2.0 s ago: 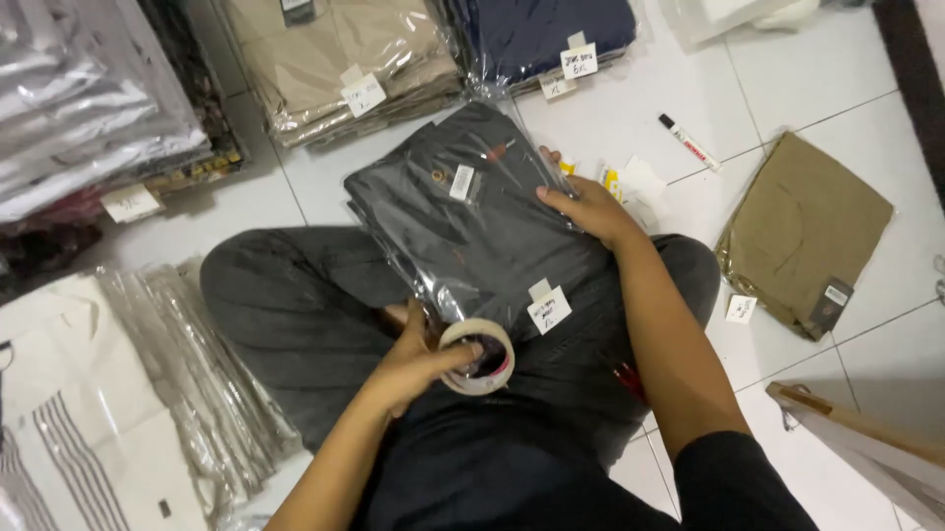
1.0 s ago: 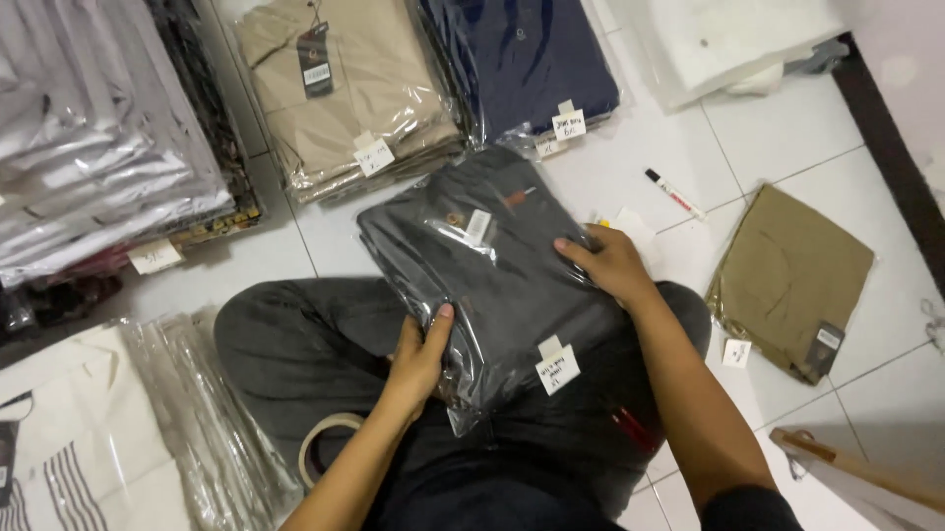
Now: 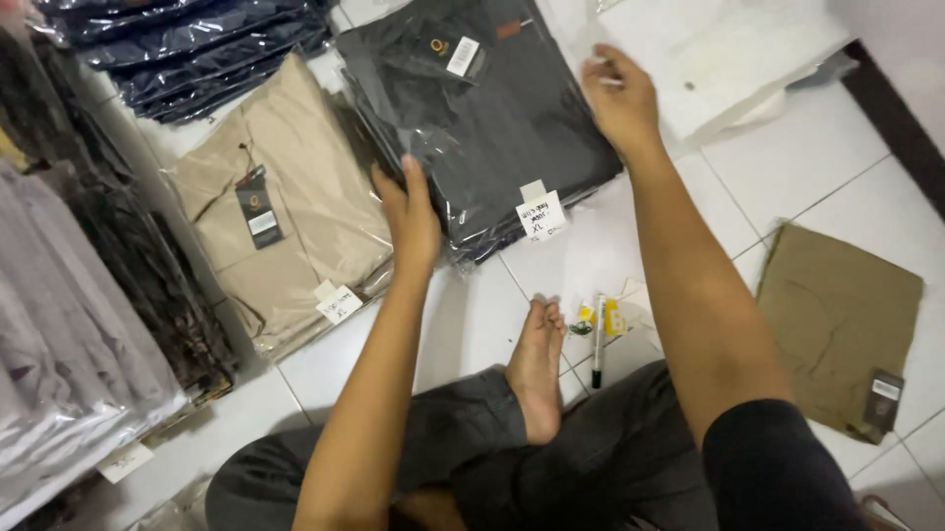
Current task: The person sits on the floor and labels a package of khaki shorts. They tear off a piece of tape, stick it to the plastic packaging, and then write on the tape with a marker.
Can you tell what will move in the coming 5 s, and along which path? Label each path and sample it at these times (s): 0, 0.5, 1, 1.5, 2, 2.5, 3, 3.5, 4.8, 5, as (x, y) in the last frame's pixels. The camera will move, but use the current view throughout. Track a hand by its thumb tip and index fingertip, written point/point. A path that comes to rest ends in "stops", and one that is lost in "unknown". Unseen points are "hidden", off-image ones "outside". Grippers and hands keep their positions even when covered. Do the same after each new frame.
dark gray pants in plastic packaging: (475, 125) (442, 153) stops
khaki shorts in plastic packaging: (839, 327) (839, 327) (782, 310) (502, 345) (398, 466) (399, 465) (423, 433) (424, 416) (428, 399) (428, 399)
left hand: (409, 164)/(379, 164) (314, 469)/(287, 438) (345, 486)/(326, 466) (365, 475)/(389, 433) (323, 473)/(362, 429) outside/(345, 491) (387, 506)/(437, 456) (408, 519)/(405, 483) outside/(384, 528) outside/(395, 520)
right hand: (587, 71)/(594, 52) (691, 291)/(740, 299) (717, 296)/(721, 281) (605, 372)/(585, 329) (520, 423)/(536, 380) (545, 362)/(577, 286) (432, 290)/(400, 225) (527, 456)/(523, 409) outside/(454, 504) outside/(460, 520)

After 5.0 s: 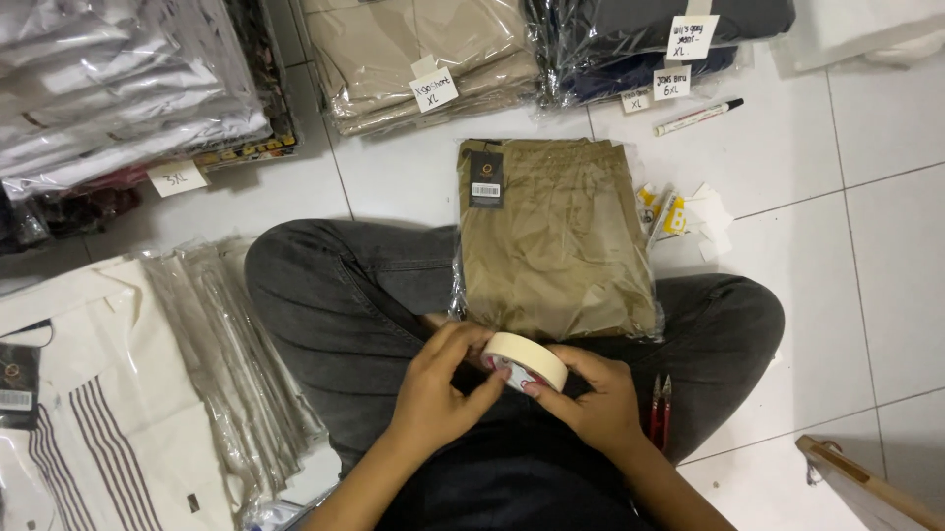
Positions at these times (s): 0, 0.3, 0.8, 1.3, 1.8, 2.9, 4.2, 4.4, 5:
roll of masking tape: (524, 364) (517, 371) (515, 374) (514, 368) (505, 356) (528, 404) (509, 377) (509, 377) (513, 389)
left hand: (503, 373)/(493, 337) (500, 375)/(509, 326) (487, 371)/(495, 339) (488, 362)/(495, 332) (507, 360)/(507, 344) (545, 427)/(541, 380) (514, 365)/(521, 357) (512, 359)/(521, 361) (509, 365)/(511, 368)
right hand: (530, 393)/(541, 358) (525, 398)/(533, 362) (524, 408)/(530, 366) (524, 415)/(539, 367) (525, 397)/(533, 355) (546, 394)/(547, 396) (604, 399)/(593, 379) (574, 379)/(576, 361) (536, 332)/(564, 363)

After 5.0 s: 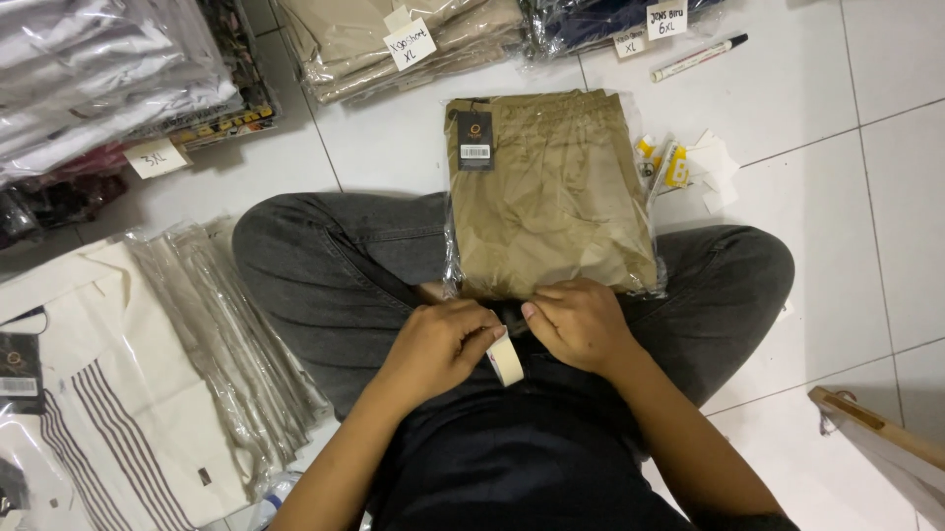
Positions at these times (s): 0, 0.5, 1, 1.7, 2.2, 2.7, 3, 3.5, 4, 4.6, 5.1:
left hand: (494, 332)/(497, 335) (498, 329)/(499, 334) (495, 327)/(495, 335) (499, 328)/(498, 334) (499, 330)/(496, 338) (499, 330)/(495, 336) (498, 329)/(497, 334) (499, 330)/(498, 335) (499, 328)/(500, 333) (500, 327)/(501, 331) (488, 312)/(494, 315)

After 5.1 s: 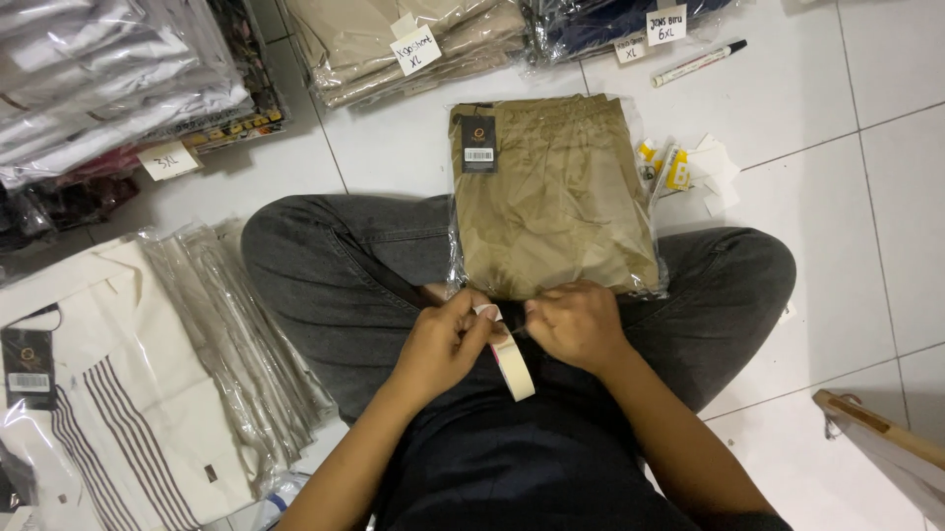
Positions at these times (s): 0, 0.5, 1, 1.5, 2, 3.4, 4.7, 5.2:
roll of masking tape: (512, 367) (613, 308) (772, 224) (809, 261) stops
red thread snips: (518, 330) (711, 278) (816, 250) (792, 235) stops
small blank white paper label: hidden hidden hidden hidden (752, 181) (542, 247) (533, 260) (485, 236)
small piece of masking tape: (486, 311) (495, 287) (473, 260) (469, 263) (469, 253) (515, 262) (510, 271) (467, 252)
left hand: (493, 316)/(498, 318) (497, 315)/(491, 288) (478, 272)/(475, 265) (476, 273)/(472, 262) (468, 259)/(467, 251) (510, 261)/(511, 261) (515, 274)/(502, 259) (471, 244)/(467, 245)
right hand: (524, 295)/(559, 330) (597, 347)/(627, 357) (772, 261)/(788, 250) (728, 195)/(737, 167) (737, 190)/(737, 180) (541, 247)/(538, 224) (520, 283)/(519, 233) (594, 226)/(557, 186)

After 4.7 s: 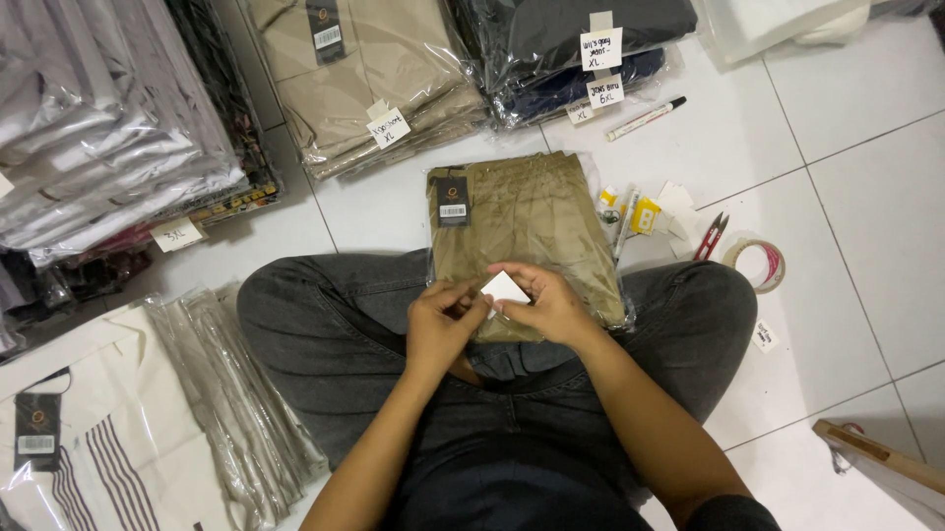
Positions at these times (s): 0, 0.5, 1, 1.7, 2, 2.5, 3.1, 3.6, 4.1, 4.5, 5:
khaki shorts in plastic packaging: (526, 243) (526, 243) (526, 243) (526, 243) (526, 243) (526, 243) (526, 243) (526, 243) (526, 243) (521, 254) (476, 273)
white marker with black cap: (625, 223) (625, 223) (625, 223) (625, 223) (625, 223) (625, 223) (621, 227) (623, 214) (637, 204) (608, 194) (616, 202)
small blank white paper label: (505, 291) (459, 272) (449, 269) (460, 275) (491, 303) (479, 287) (470, 273) (467, 279) (436, 244) (449, 236) (395, 294)
small piece of masking tape: (486, 302) (445, 286) (436, 284) (444, 282) (471, 303) (463, 295) (454, 287) (447, 281) (416, 244) (432, 230) (370, 293)
left hand: (490, 303)/(478, 292) (447, 279)/(445, 281) (440, 276)/(436, 281) (455, 285)/(447, 281) (483, 313)/(477, 292) (472, 308)/(464, 287) (466, 288)/(458, 281) (459, 291)/(450, 281) (423, 254)/(415, 250) (442, 240)/(438, 231) (381, 301)/(370, 294)
right hand: (496, 312)/(491, 268) (546, 251)/(517, 224) (529, 296)/(540, 208) (526, 292)/(518, 234) (484, 311)/(481, 287) (578, 237)/(567, 235) (618, 231)/(628, 233) (631, 215)/(613, 198) (606, 204)/(621, 212) (589, 229)/(605, 216) (585, 239)/(606, 218)

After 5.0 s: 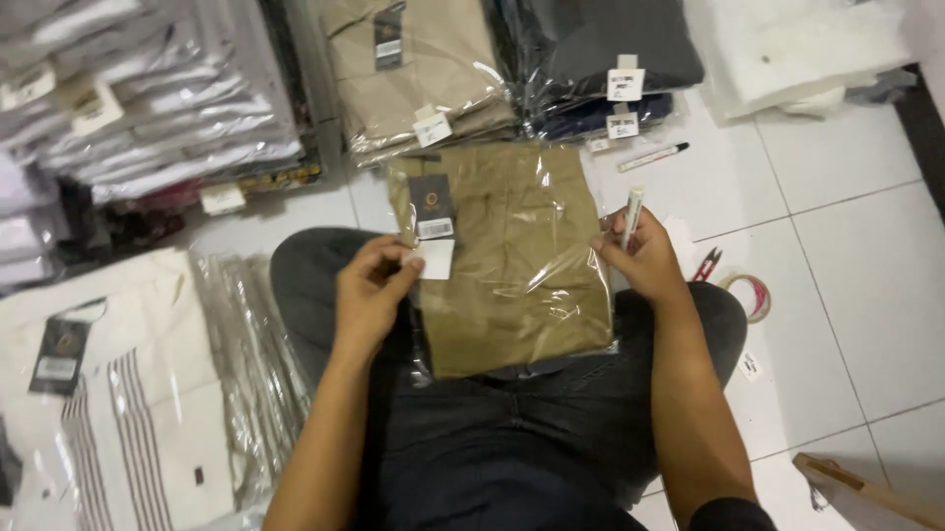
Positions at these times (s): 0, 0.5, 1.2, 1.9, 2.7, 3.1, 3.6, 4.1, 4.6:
khaki shorts in plastic packaging: (505, 258) (404, 323) (328, 289) stops
white marker with black cap: (631, 220) (527, 263) (395, 357) (370, 304) (424, 312) (425, 354) (392, 354) (402, 365) (433, 318)
small blank white paper label: (436, 260) (300, 339) (353, 382) (338, 340) (311, 337) stops
small piece of masking tape: (412, 257) (262, 346) (309, 376) (294, 318) stops
left hand: (421, 265)/(411, 258) (290, 351)/(281, 352) (337, 393)/(339, 358) (321, 327)/(256, 297) (324, 365)/(290, 331) (334, 362)/(355, 372) (359, 354)/(365, 328) (364, 356)/(370, 339) (259, 356)/(218, 333)
right hand: (599, 248)/(620, 232) (490, 293)/(520, 270) (376, 389)/(408, 379) (362, 337)/(380, 327) (410, 308)/(413, 319) (404, 354)/(400, 359) (395, 363)/(435, 367) (403, 374)/(443, 377) (422, 312)/(417, 334)

